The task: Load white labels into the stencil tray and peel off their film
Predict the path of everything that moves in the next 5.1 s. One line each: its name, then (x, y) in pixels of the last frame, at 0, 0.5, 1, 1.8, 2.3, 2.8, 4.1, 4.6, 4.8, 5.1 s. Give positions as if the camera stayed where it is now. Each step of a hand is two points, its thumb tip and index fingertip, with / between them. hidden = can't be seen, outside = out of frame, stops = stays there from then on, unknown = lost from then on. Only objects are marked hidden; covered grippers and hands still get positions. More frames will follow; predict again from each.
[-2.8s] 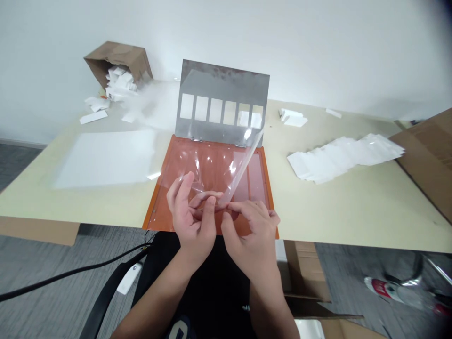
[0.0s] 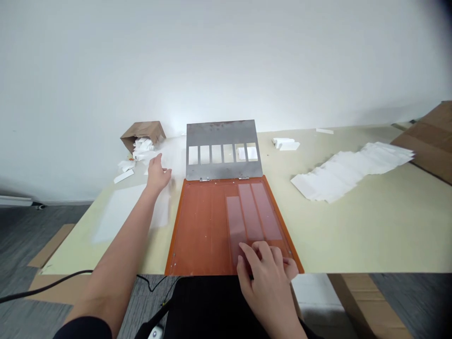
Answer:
clear backing film sheet: hidden hidden (136, 207) (151, 209) (178, 219) (164, 221) (154, 221) (160, 219) stops
left hand: (172, 169)/(162, 154) (174, 164)/(169, 153) (165, 225)/(161, 214) (147, 234)/(143, 221) (173, 234)/(179, 227) (165, 231)/(164, 231) (192, 248)/(190, 245) (195, 247)/(194, 245) (198, 248)/(197, 243) (198, 248)/(198, 245)
right hand: (245, 257)/(240, 246) (241, 258)/(241, 240) (236, 252)/(240, 240) (232, 248)/(240, 233) (180, 261)/(185, 234) (178, 264)/(182, 246) (198, 254)/(191, 255) (199, 255)/(195, 252) (201, 252)/(196, 252) (204, 254)/(196, 251)

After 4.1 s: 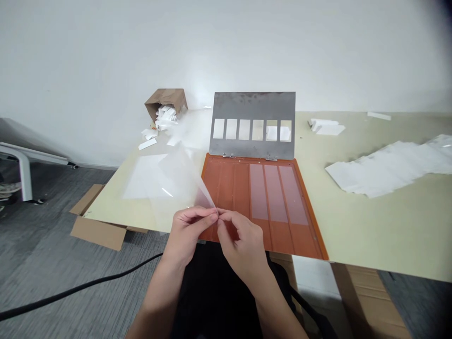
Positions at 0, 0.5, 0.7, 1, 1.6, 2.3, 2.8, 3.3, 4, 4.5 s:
clear backing film sheet: (181, 185) (187, 184) (189, 185) (188, 185) (189, 183) (211, 186) (210, 184) (210, 185) (213, 182) (213, 181)
translucent film strip: hidden hidden hidden hidden hidden (228, 194) (228, 193) (230, 195) (232, 194) (237, 191)
left hand: (219, 215)/(215, 212) (222, 215)/(219, 213) (223, 216)/(222, 212) (223, 216)/(224, 213) (225, 219)/(228, 216) (223, 219)/(221, 194) (217, 216)/(219, 192) (214, 217)/(218, 190) (216, 204)/(211, 187) (215, 196)/(207, 183)
right hand: (223, 222)/(215, 222) (224, 222)/(221, 219) (226, 221)/(221, 220) (230, 222)/(222, 219) (232, 221)/(227, 222) (239, 213)/(236, 216) (240, 211)/(236, 214) (242, 210)/(238, 213) (246, 217)/(244, 221) (247, 220)/(245, 224)

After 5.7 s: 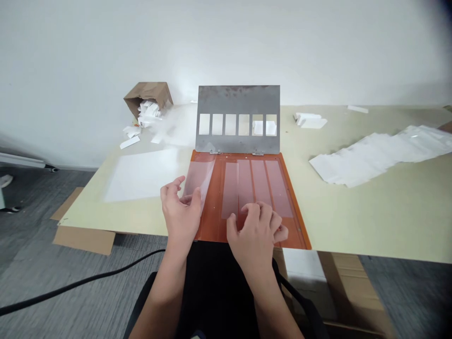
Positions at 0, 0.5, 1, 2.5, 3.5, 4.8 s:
clear backing film sheet: (192, 179) (183, 176) (183, 177) (179, 178) (178, 181) (183, 174)
translucent film strip: hidden hidden hidden (192, 182) (195, 187) (211, 184)
left hand: (197, 188)/(185, 178) (188, 192)/(178, 180) (186, 196)/(179, 180) (182, 200)/(188, 195) (186, 210)/(171, 177) (186, 190)/(165, 171)
right hand: (237, 215)/(241, 212) (234, 213)/(231, 208) (229, 212)/(233, 205) (200, 207)/(198, 212) (208, 204)/(206, 210) (221, 212)/(219, 215)

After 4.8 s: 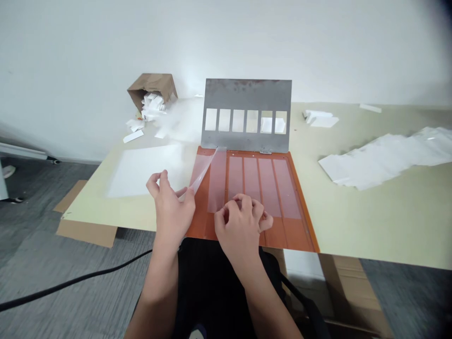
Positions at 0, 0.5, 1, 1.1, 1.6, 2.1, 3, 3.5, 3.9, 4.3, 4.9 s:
clear backing film sheet: (189, 170) (185, 170) (171, 168) (170, 168) (170, 170) (172, 172) (173, 174) (168, 178) (165, 177) (164, 177) (160, 172)
left hand: (192, 188)/(170, 168) (190, 185)/(167, 166) (179, 184)/(155, 166) (175, 186)/(154, 167) (177, 188)/(159, 171) (181, 189)/(159, 172) (182, 195)/(179, 186) (185, 209)/(157, 175) (178, 205)/(148, 172) (173, 196)/(132, 173) (167, 180)/(131, 169)
right hand: (227, 211)/(225, 214) (227, 213)/(225, 216) (219, 210)/(217, 206) (217, 209)/(217, 205) (215, 208)/(220, 198) (211, 208)/(214, 203) (196, 204)/(193, 208) (198, 202)/(197, 206) (201, 202)/(198, 206) (202, 207)/(200, 211) (209, 209)/(207, 212)

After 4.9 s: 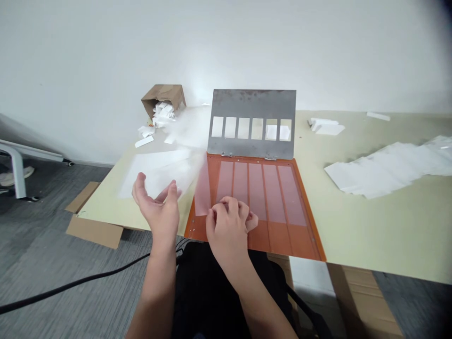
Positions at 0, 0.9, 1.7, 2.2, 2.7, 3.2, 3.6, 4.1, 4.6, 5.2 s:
clear backing film sheet: (169, 175) (159, 171) (158, 168) (180, 124) hidden hidden hidden hidden hidden hidden
left hand: (176, 183)/(144, 172) (168, 183)/(133, 162) (149, 192)/(167, 178) (196, 137)/(192, 129) (208, 162)/(200, 128) (206, 163)/(202, 130) (209, 161)/(204, 131) (210, 157)/(207, 131) (209, 154)/(207, 130) (207, 149)/(209, 139)
right hand: (215, 212)/(213, 215) (214, 214)/(207, 207) (209, 210)/(206, 201) (203, 209)/(205, 200) unknown

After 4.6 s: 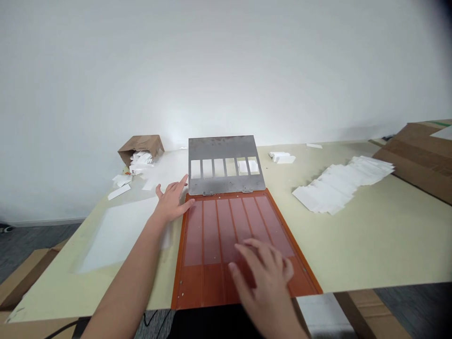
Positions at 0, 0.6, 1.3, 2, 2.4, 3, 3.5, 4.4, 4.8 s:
grey metal stencil lid: (225, 165) (225, 165) (226, 163) (225, 171) (231, 197) (226, 218) (227, 218) (239, 238) (236, 238)
left hand: (193, 197)/(188, 174) (190, 192)/(191, 181) (191, 192)/(186, 177) (182, 191)/(176, 171) (180, 199)/(173, 172) (176, 217)/(178, 177) (175, 218)/(172, 179) (171, 183)/(168, 175) (180, 186)/(176, 179)
right hand: (238, 263)/(235, 248) (247, 179)/(243, 170) (208, 135)/(221, 139) (227, 151)/(232, 140) (232, 202)/(236, 188) (237, 231)/(244, 230) (238, 231)/(249, 233) (238, 284)/(238, 268) (252, 188)/(249, 184)

